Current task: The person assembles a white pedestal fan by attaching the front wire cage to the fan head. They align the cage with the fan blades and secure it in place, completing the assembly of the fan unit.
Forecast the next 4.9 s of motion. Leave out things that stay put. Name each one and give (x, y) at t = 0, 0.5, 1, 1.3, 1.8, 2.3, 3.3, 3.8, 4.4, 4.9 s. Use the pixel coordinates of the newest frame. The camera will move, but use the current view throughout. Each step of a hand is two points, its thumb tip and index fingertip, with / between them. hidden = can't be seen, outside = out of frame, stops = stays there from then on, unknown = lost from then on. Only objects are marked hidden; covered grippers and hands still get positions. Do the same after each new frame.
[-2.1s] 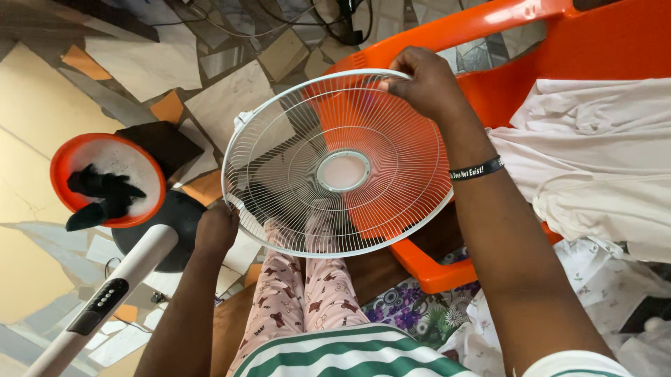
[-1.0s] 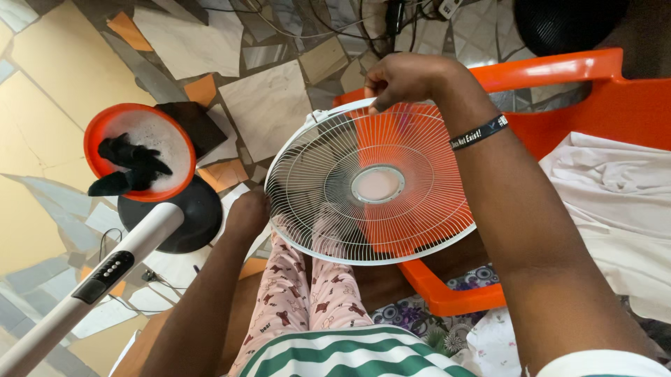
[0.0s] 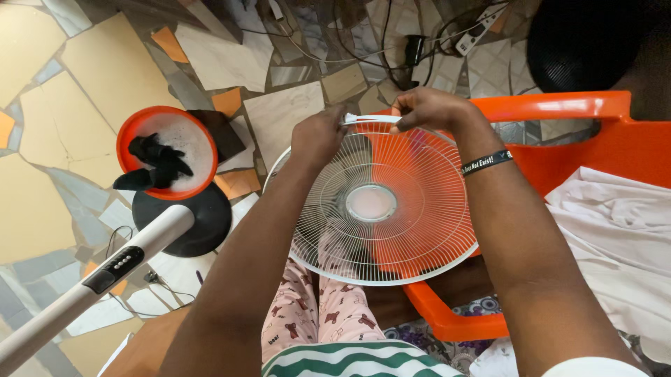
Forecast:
white round wire front fan cage: (371, 201) (373, 203) (375, 203) (372, 204) (372, 202) (379, 204) (387, 173) (391, 155) (412, 159) (376, 174)
left hand: (352, 127)/(345, 112) (350, 127)/(344, 121) (349, 125)/(346, 119) (343, 128)/(337, 118) (338, 125)/(328, 115) (340, 129)/(329, 120) (296, 114)/(285, 116) (278, 114)/(269, 113) (244, 127)/(236, 128) (98, 154)/(149, 154)
right hand: (395, 132)/(397, 125) (401, 133)/(407, 123) (428, 127)/(435, 123) (456, 148)/(460, 146) (477, 175)/(480, 177) (478, 175)/(483, 180) (480, 200)/(481, 211) (465, 217)/(468, 215) (515, 232)/(523, 237) (586, 207)/(604, 187)

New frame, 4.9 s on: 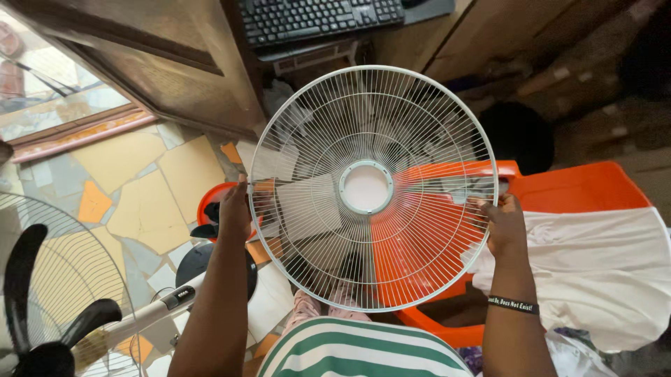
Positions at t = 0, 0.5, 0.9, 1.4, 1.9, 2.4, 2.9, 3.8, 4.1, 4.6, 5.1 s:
white round wire front fan cage: (370, 187) (333, 180) (338, 167) (358, 177) (367, 179) (337, 154) (340, 142) (353, 139) (363, 147) (374, 180) (382, 185)
left hand: (241, 178)/(258, 182) (199, 197)/(214, 203) (210, 217)/(214, 218) (247, 234)/(244, 232) (279, 253)/(278, 250) (271, 236)/(274, 237) (288, 233)/(289, 230) (288, 218)/(291, 221) (267, 212)/(260, 206) (267, 208)/(257, 209) (258, 190)/(251, 188)
right hand: (483, 202)/(491, 193) (456, 138)/(460, 106) (472, 130)/(467, 86) (484, 147)/(478, 109) (478, 139)/(474, 110) (433, 98)/(418, 63) (416, 65)/(408, 40) (436, 69)/(432, 38) (436, 79)/(435, 50) (430, 106)/(425, 81) (423, 115)/(417, 89)

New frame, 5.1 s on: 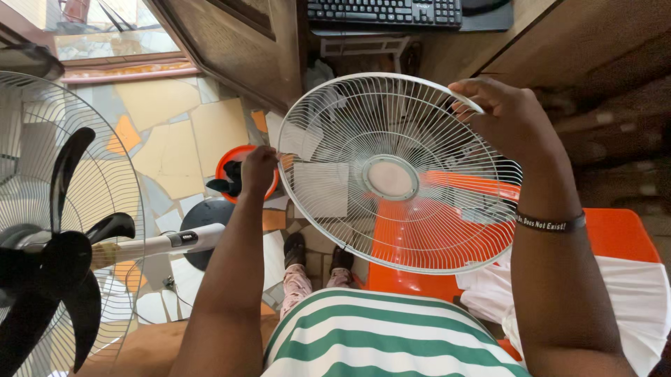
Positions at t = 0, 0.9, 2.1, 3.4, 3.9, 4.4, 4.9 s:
white round wire front fan cage: (398, 175) (392, 174) (388, 173) (370, 154) (379, 128) (390, 144) (375, 135)
left hand: (280, 154)/(274, 151) (286, 136)/(277, 139) (363, 129)/(367, 116) (328, 100)/(329, 97) (323, 75)/(334, 61) (363, 86)/(367, 76) (377, 85)/(381, 71)
right hand: (456, 112)/(456, 87) (449, 122)/(447, 105) (432, 146)/(426, 122) (474, 126)/(479, 130) (466, 175)/(470, 169) (454, 192)/(452, 194) (477, 182)/(484, 156)

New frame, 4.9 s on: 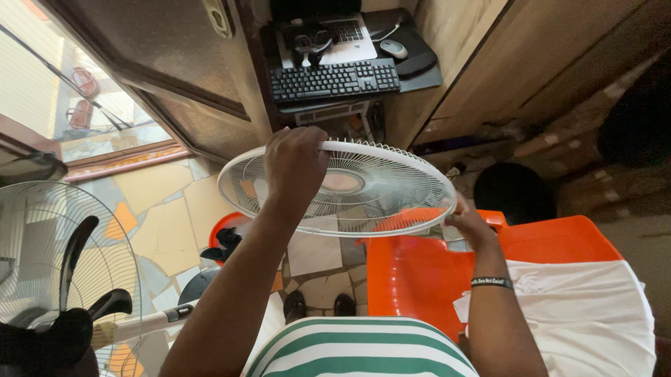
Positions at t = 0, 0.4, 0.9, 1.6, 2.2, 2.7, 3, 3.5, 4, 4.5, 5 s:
white round wire front fan cage: (338, 186) (313, 193) (307, 224) (272, 239) (217, 286) outside outside (81, 352) (137, 231) (134, 235) (154, 278)
left hand: (322, 149)/(322, 139) (309, 149)/(311, 143) (265, 164)/(244, 151) (307, 238)/(288, 219) (202, 309)/(195, 300) outside outside outside outside outside outside
right hand: (438, 213)/(441, 189) (362, 183)/(359, 136) (322, 175)/(305, 156) (289, 191)/(263, 161) (195, 227)/(228, 200) (97, 229)/(97, 185) (54, 201)/(70, 169) (120, 132)/(123, 144) (230, 148)/(221, 180) (204, 116)/(212, 144) (61, 172)/(117, 146)

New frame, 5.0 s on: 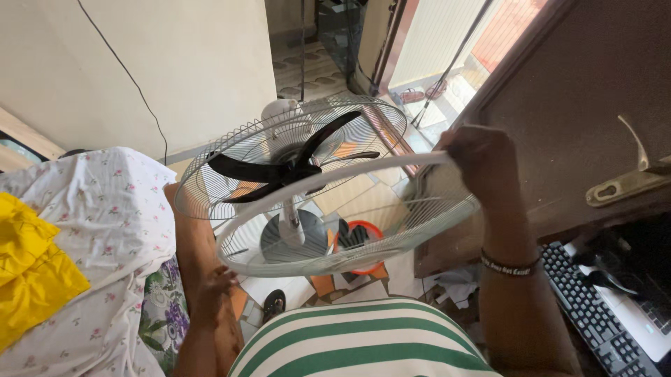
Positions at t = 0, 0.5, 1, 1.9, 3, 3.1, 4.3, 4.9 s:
white round wire front fan cage: (351, 217) (335, 211) (307, 194) (301, 170) (303, 184) (306, 185) (296, 180) (300, 180)
left hand: (234, 275)/(240, 270) (305, 199)/(284, 213) (235, 184)/(210, 220) (221, 170)/(197, 185) (217, 159)/(183, 168) (221, 163)/(185, 171) (207, 182)/(193, 170) (211, 190)/(194, 181)
right hand: (434, 147)/(462, 169) (296, 181)/(339, 179) (350, 113)/(371, 109) (393, 107)/(404, 115) (380, 106)/(396, 110) (380, 108)/(396, 111) (380, 113)/(400, 115) (383, 110)/(404, 119)

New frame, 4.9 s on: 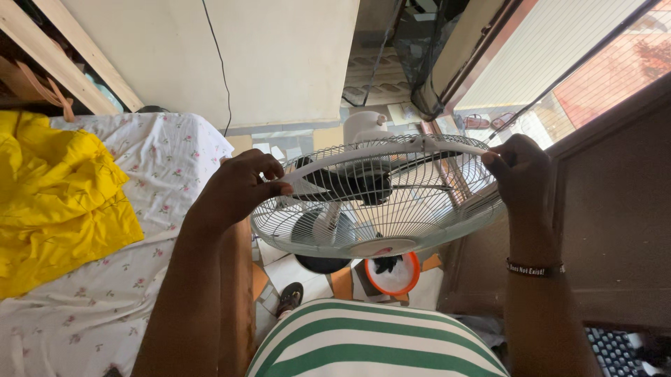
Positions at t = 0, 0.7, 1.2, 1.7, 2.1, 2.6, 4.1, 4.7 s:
white round wire front fan cage: (377, 202) (377, 200) (380, 191) (385, 198) (387, 191) (388, 191) (372, 192) (363, 196)
left hand: (292, 192)/(276, 178) (294, 193)/(280, 182) (387, 201)/(366, 127) (410, 203)/(438, 113) (407, 193)/(415, 135) (405, 199)/(417, 139) (411, 201)/(420, 147) (408, 203)/(417, 147)
right hand: (484, 151)/(499, 162) (485, 147)/(499, 160) (482, 147)/(493, 153) (478, 152)/(491, 155) (489, 148)/(494, 144) (510, 157)/(515, 148) (515, 166)/(480, 169) (472, 180)/(450, 182)

